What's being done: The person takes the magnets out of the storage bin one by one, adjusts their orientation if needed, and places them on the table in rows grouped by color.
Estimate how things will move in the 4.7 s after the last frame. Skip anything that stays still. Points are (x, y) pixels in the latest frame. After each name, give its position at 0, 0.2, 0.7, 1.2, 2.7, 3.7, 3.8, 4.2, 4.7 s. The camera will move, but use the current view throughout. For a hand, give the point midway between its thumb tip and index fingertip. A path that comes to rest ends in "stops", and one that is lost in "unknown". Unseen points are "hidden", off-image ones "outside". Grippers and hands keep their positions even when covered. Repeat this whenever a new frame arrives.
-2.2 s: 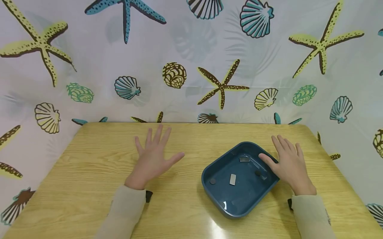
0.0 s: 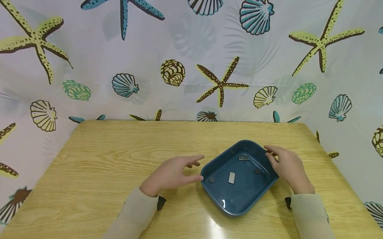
dark blue plastic storage bin: (239, 178) (239, 178) (240, 178) (239, 178) (234, 175) (233, 174) stops
left hand: (193, 162) (193, 164) (194, 166) (192, 164) (187, 158) (187, 160) (186, 158) (186, 155) (185, 153)
right hand: (248, 147) (248, 148) (248, 149) (248, 150) (246, 152) (247, 153) (247, 153) (248, 155) (248, 158)

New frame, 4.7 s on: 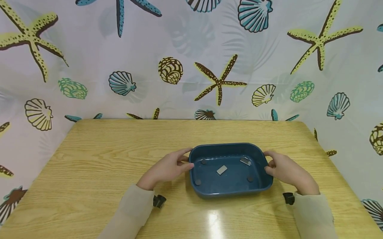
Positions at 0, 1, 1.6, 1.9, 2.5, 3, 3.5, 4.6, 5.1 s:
left hand: (183, 152) (185, 150) (185, 150) (185, 150) (191, 150) (203, 152) (206, 155) (213, 160) (212, 165)
right hand: (247, 157) (245, 152) (243, 147) stops

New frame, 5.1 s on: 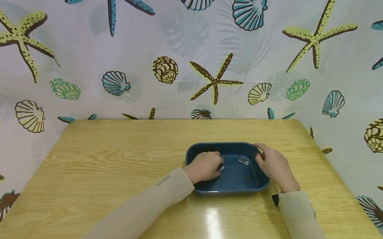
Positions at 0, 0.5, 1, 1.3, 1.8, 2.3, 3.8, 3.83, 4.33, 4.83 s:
silver rectangular magnet: (221, 168) (220, 170) (221, 172) (222, 168) (214, 154) (192, 145) (170, 160) stops
left hand: (208, 165) (208, 164) (207, 166) (208, 163) (200, 152) (182, 144) (162, 156) stops

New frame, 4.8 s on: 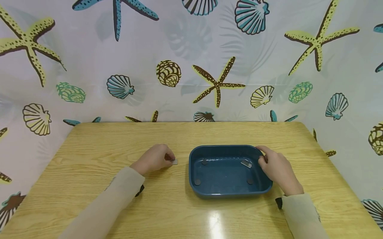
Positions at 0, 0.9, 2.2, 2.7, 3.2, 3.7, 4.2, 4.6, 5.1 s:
left hand: (166, 158) (168, 154) (199, 145) (211, 147) (222, 151) (229, 158) (231, 164) stops

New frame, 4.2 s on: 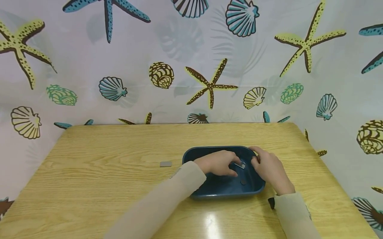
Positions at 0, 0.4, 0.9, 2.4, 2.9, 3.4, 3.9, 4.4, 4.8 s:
silver rectangular magnet: (240, 165) (240, 165) (240, 165) (241, 165) (235, 166) (229, 167) stops
left hand: (225, 165) (228, 167) (227, 167) (228, 169) (224, 169) (219, 167) (216, 163) stops

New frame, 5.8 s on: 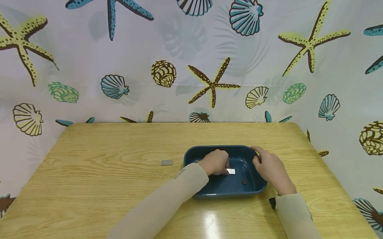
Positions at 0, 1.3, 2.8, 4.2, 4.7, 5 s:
silver rectangular magnet: (230, 171) (231, 159) (180, 143) (143, 154) (139, 162) (140, 163)
left hand: (214, 166) (214, 156) (168, 142) (136, 151) (133, 158) (133, 160)

